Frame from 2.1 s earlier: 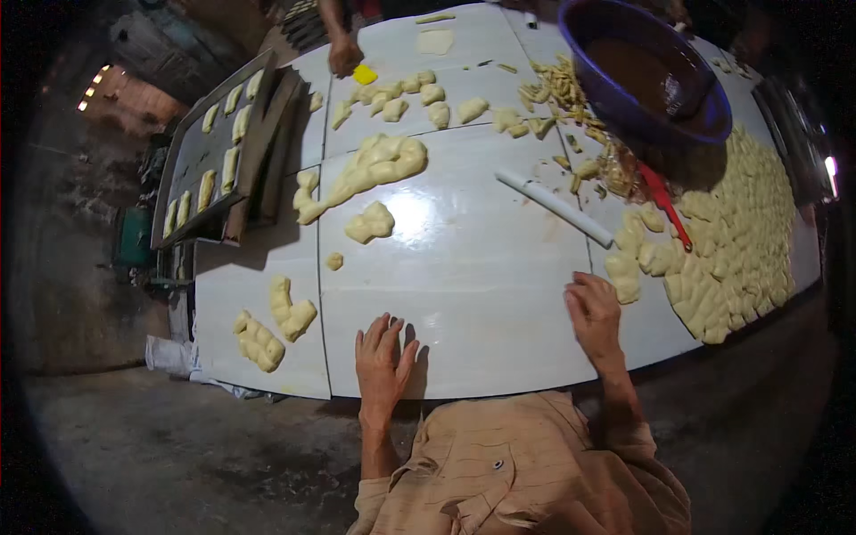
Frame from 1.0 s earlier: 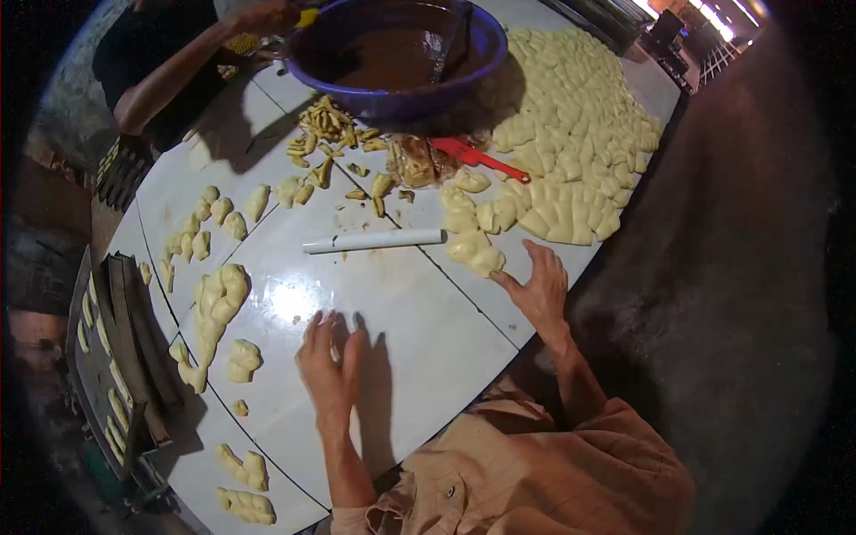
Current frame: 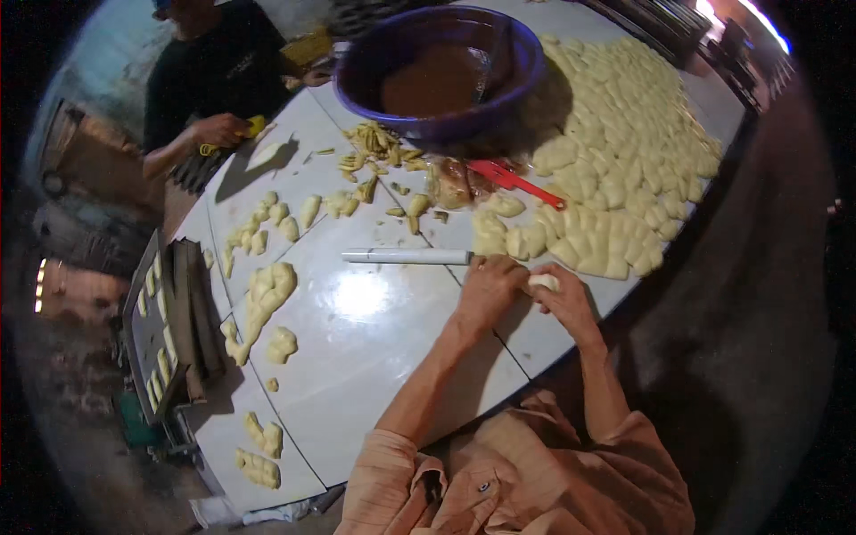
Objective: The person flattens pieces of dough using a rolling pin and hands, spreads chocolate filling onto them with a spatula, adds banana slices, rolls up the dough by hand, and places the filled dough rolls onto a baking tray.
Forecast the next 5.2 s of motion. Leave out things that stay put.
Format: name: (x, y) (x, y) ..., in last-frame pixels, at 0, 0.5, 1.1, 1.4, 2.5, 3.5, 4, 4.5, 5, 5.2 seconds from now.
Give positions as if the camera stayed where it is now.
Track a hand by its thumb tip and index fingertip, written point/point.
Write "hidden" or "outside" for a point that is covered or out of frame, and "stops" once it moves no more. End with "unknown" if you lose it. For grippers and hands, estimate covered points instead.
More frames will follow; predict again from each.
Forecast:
white rolling pin: (407, 257) (407, 257) (407, 257) (407, 257) (407, 257) (378, 390) (343, 348) (374, 367) (398, 397) (379, 380)
pale dough piece: (543, 282) (571, 312) (438, 343) (377, 373) (364, 389) (367, 388) (359, 373) (361, 369) (369, 378) (369, 382)
left hand: (517, 287)/(524, 275) (524, 292)/(534, 276) (436, 348)/(445, 331) (378, 372)/(378, 357) (413, 416)/(378, 387) (382, 408)/(346, 392) (307, 334)/(276, 321) (348, 367)/(318, 349) (398, 411)/(358, 400) (358, 391)/(325, 382)
right hand: (533, 286)/(532, 273) (571, 320)/(568, 302) (448, 340)/(441, 325) (389, 371)/(386, 353) (393, 418)/(371, 379) (397, 381)/(372, 364) (321, 312)/(304, 285) (375, 361)/(352, 337) (412, 389)/(388, 381) (372, 366)/(355, 347)

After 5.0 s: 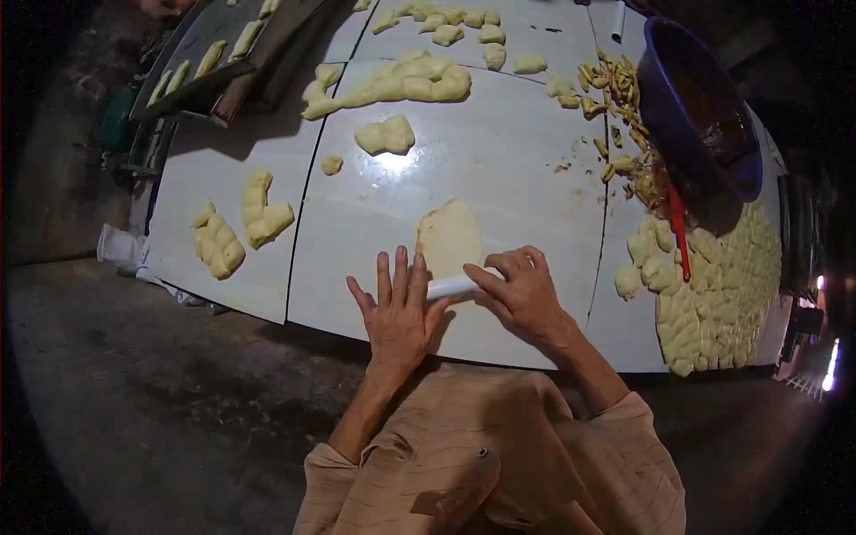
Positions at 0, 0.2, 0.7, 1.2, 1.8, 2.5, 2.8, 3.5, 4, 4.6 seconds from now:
white rolling pin: (451, 286) (446, 254) (439, 205) (541, 162) (541, 162) (541, 162) (541, 162) (541, 162) (548, 220) (531, 199)
pale dough piece: (449, 246) (448, 251) (449, 248) (455, 253) (432, 242) stops
pale dough piece: (627, 281) (627, 281) (627, 281) (627, 281) (626, 282) (558, 320) (529, 260) (536, 258) (527, 259) (527, 259)
left hand: (444, 300)/(417, 258) (423, 248)/(394, 211) (402, 154)/(379, 117) (457, 249)/(433, 194) (436, 275)/(411, 221) (559, 333)/(558, 293) (541, 285)/(525, 254) (535, 304)/(530, 247) (527, 292)/(516, 237) (512, 166)/(501, 135)
right hand: (480, 292)/(469, 266) (467, 239)/(466, 207) (468, 222)/(459, 189) (449, 240)/(454, 188) (630, 276)/(643, 272) (568, 328)/(574, 303) (549, 252)/(550, 238) (550, 271)/(564, 231) (591, 240)/(590, 213) (559, 177)/(567, 144)

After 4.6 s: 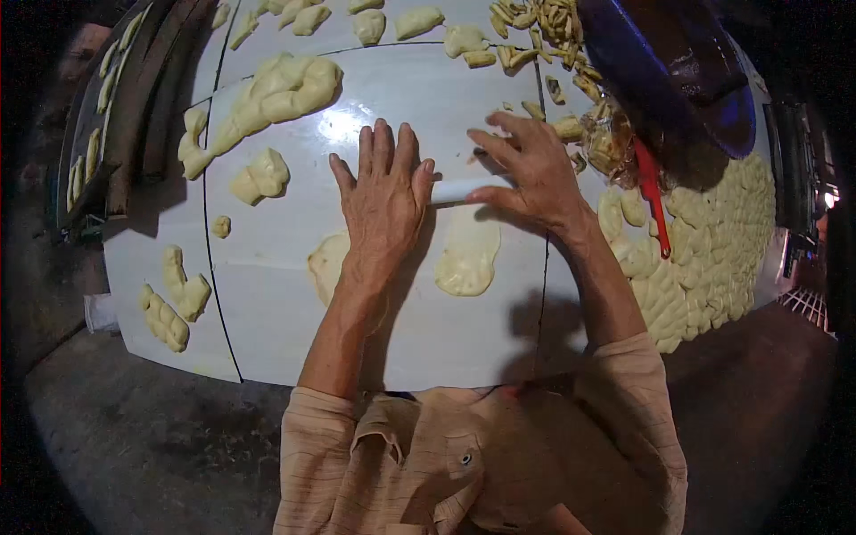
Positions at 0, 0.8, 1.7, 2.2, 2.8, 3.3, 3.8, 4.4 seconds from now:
white rolling pin: (455, 193) (485, 304) (425, 206) (527, 148) stops
left hand: (418, 163)/(399, 126) (479, 329)/(458, 281) (389, 124)/(368, 90) (481, 236)/(457, 182) (486, 334)/(462, 278) (473, 269)/(459, 212) (414, 273)/(372, 212) (358, 270)/(310, 224)
right hand: (479, 167)/(483, 122) (511, 306)/(506, 276) (445, 166)/(437, 119) (484, 224)/(486, 171) (482, 339)/(482, 282) (479, 277)/(487, 213) (542, 204)/(553, 174) (645, 206)/(655, 195)

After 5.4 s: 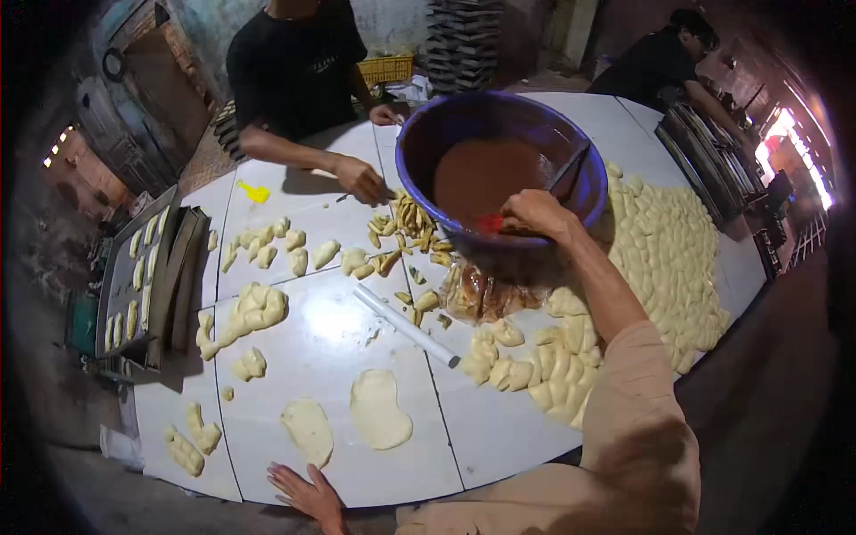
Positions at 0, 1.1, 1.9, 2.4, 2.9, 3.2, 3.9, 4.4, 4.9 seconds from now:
red spatula: (498, 223) (508, 218) (512, 217) (516, 217) (440, 365) (409, 397) (406, 402) (408, 406) (428, 370)
left hand: (309, 463)/(274, 460) (291, 476)/(261, 490) (273, 496)/(271, 503) (272, 496)/(273, 505) (271, 493)/(275, 503) (273, 492)/(277, 502) (273, 491)/(276, 502) (274, 491)/(275, 502) (291, 471)/(256, 485)
right hand: (504, 220)/(507, 211) (511, 220)/(518, 222) (518, 216)/(529, 219) (515, 218)/(528, 225) (457, 364)/(463, 352) (423, 403)/(430, 391) (431, 402)/(435, 395) (431, 408)/(434, 401) (444, 371)/(449, 375)

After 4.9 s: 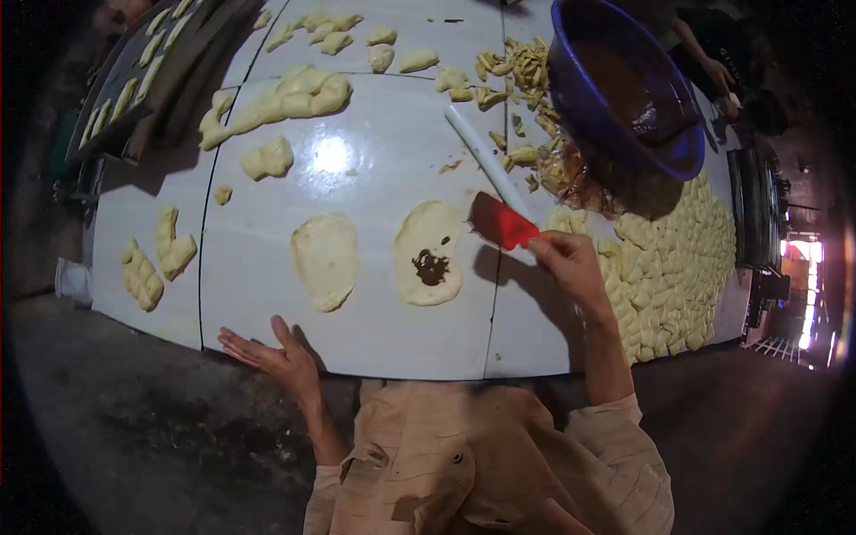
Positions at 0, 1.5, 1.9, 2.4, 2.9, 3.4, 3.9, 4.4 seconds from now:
red spatula: (515, 230) (610, 129) (610, 127) (625, 120) (524, 158) (360, 269) (381, 258) (414, 244)
left hand: (276, 314)/(224, 328) (413, 354)/(406, 317) (411, 334)/(405, 312) (368, 341)/(331, 309) (383, 337)/(351, 306) (377, 336)/(342, 300) (369, 315)/(333, 272) (366, 333)/(340, 290)
right hand: (532, 237)/(525, 245) (611, 129)/(614, 141) (613, 128)/(619, 143) (627, 125)/(625, 137) (541, 162)/(543, 170) (390, 274)/(395, 269) (394, 273)/(407, 270) (428, 251)/(434, 260)

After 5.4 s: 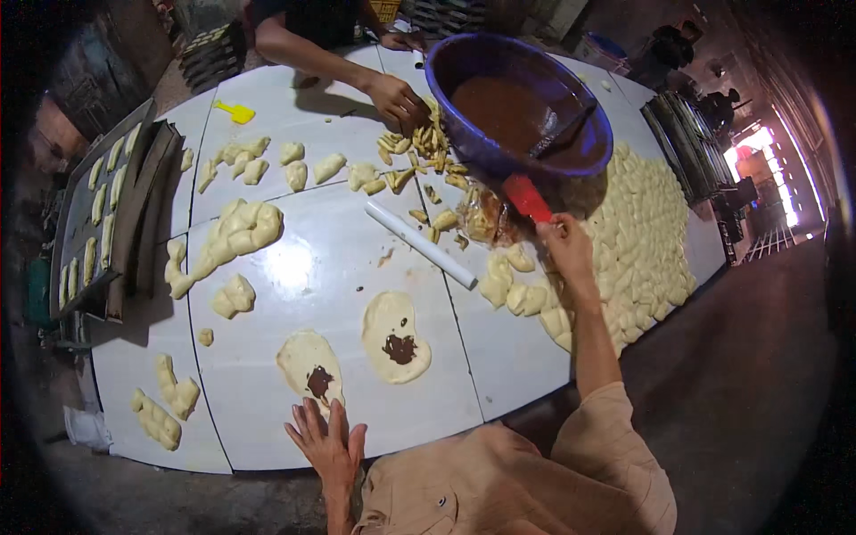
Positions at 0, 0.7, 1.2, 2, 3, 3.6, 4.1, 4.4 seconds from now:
red spatula: (534, 206) (532, 228) stops
pale dough piece: (395, 337) (395, 337) (395, 337) (390, 334) (391, 325) (387, 322) (389, 320) (388, 314)
banana slice: hidden hidden (420, 209) (404, 350) hidden hidden hidden hidden
left hand: (357, 424)/(333, 402) (369, 429)/(346, 407) (367, 426)/(344, 405) (401, 382)/(397, 369) (384, 352)/(382, 342) (371, 349)/(373, 336) (385, 344)/(379, 331) (375, 343)/(373, 326)
right hand: (542, 223)/(551, 216) (411, 158)/(423, 156) (424, 213)/(426, 203) (426, 367)/(422, 356) (411, 342)/(415, 335) (415, 342)/(407, 330) (404, 333)/(407, 322) (409, 320)/(407, 310)

